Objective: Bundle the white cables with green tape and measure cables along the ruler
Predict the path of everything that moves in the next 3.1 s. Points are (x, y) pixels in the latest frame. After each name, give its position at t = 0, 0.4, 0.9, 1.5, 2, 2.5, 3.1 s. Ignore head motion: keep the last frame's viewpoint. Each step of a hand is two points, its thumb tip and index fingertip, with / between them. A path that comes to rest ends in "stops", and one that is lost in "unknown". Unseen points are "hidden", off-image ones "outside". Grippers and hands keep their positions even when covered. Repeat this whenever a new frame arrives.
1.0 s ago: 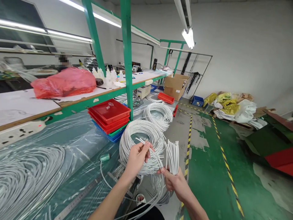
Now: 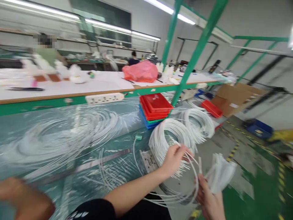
thick bundle of white cables: (219, 178) (211, 173) (216, 175) (217, 171) (209, 170) stops
small bunch of white cables: (185, 197) (184, 191) (189, 193) (190, 186) (190, 189) (190, 189) (193, 190)
left hand: (189, 145)/(189, 153) (188, 140)/(189, 149) (200, 154)/(200, 165) (209, 160)/(203, 169) (206, 159)/(203, 162) (206, 158)/(203, 146) (211, 166)/(197, 169)
right hand: (196, 175)/(198, 184) (198, 167)/(193, 175) (204, 166)/(198, 176) (205, 164)/(196, 168) (198, 165)/(192, 172) (199, 164)/(193, 171) (203, 166)/(192, 173)

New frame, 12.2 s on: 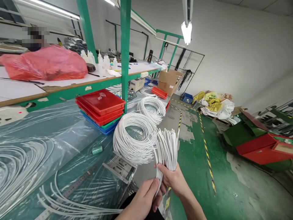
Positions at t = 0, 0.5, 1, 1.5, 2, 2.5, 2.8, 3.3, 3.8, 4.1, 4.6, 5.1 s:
thick bundle of white cables: (169, 156) (167, 160) (165, 158) (162, 158) (161, 162) (162, 161) (160, 160) (160, 158) stops
small bunch of white cables: (117, 211) (128, 209) (130, 207) (127, 208) (125, 208) (123, 208) (122, 207) (121, 203) (122, 202) (121, 202) (120, 205) (122, 205)
left hand: (160, 177)/(164, 194) (149, 153)/(148, 143) (150, 155)/(147, 140) (148, 155)/(148, 150) (147, 147)/(142, 135) (143, 145)/(141, 139) (142, 145)/(141, 141) (143, 145)/(143, 137) (142, 144)/(143, 139) (142, 143)/(142, 140) (147, 148)/(149, 147) (153, 151)/(154, 152)
right hand: (158, 163)/(155, 167) (155, 168)/(153, 174) (153, 165)/(153, 171) (151, 165)/(150, 171) (151, 170)/(150, 174) (150, 168)/(149, 173) (149, 167)/(149, 171) (148, 165)/(148, 171) (148, 165)/(148, 169) (148, 165)/(148, 168) (147, 164)/(147, 168) (149, 164)/(148, 172)

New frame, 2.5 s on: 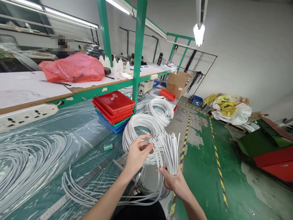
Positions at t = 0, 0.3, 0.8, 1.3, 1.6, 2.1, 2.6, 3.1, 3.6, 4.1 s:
thick bundle of white cables: (171, 161) (170, 160) (169, 158) (169, 158) (168, 158) (167, 157) (168, 156) (171, 156) (169, 154) (166, 156)
small bunch of white cables: (135, 200) (134, 199) (133, 196) (133, 195) (133, 195) (132, 197) (133, 198) (134, 197) (134, 197) (141, 200)
left hand: (154, 143)/(151, 138) (153, 144)/(151, 140) (154, 143)/(153, 136) (153, 143)/(153, 138) (153, 142)/(153, 139) (157, 147)/(159, 146) (163, 150)/(164, 152) (167, 149)/(164, 151) (162, 149)/(156, 156) (165, 135)/(157, 144)
right hand: (160, 166)/(159, 172) (160, 165)/(158, 170) (158, 163)/(157, 170) (158, 163)/(157, 168) (158, 163)/(157, 167) (157, 163)/(157, 167) (159, 163)/(158, 170) (162, 163)/(160, 170) (163, 158)/(161, 167) (154, 164)/(159, 174)

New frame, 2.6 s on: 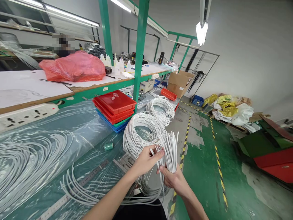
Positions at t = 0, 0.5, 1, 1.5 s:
small bunch of white cables: (135, 200) (136, 200) (136, 199) (143, 202)
left hand: (165, 151)/(166, 153) (170, 151)/(166, 152) (164, 150)/(158, 157) (167, 136)/(159, 145)

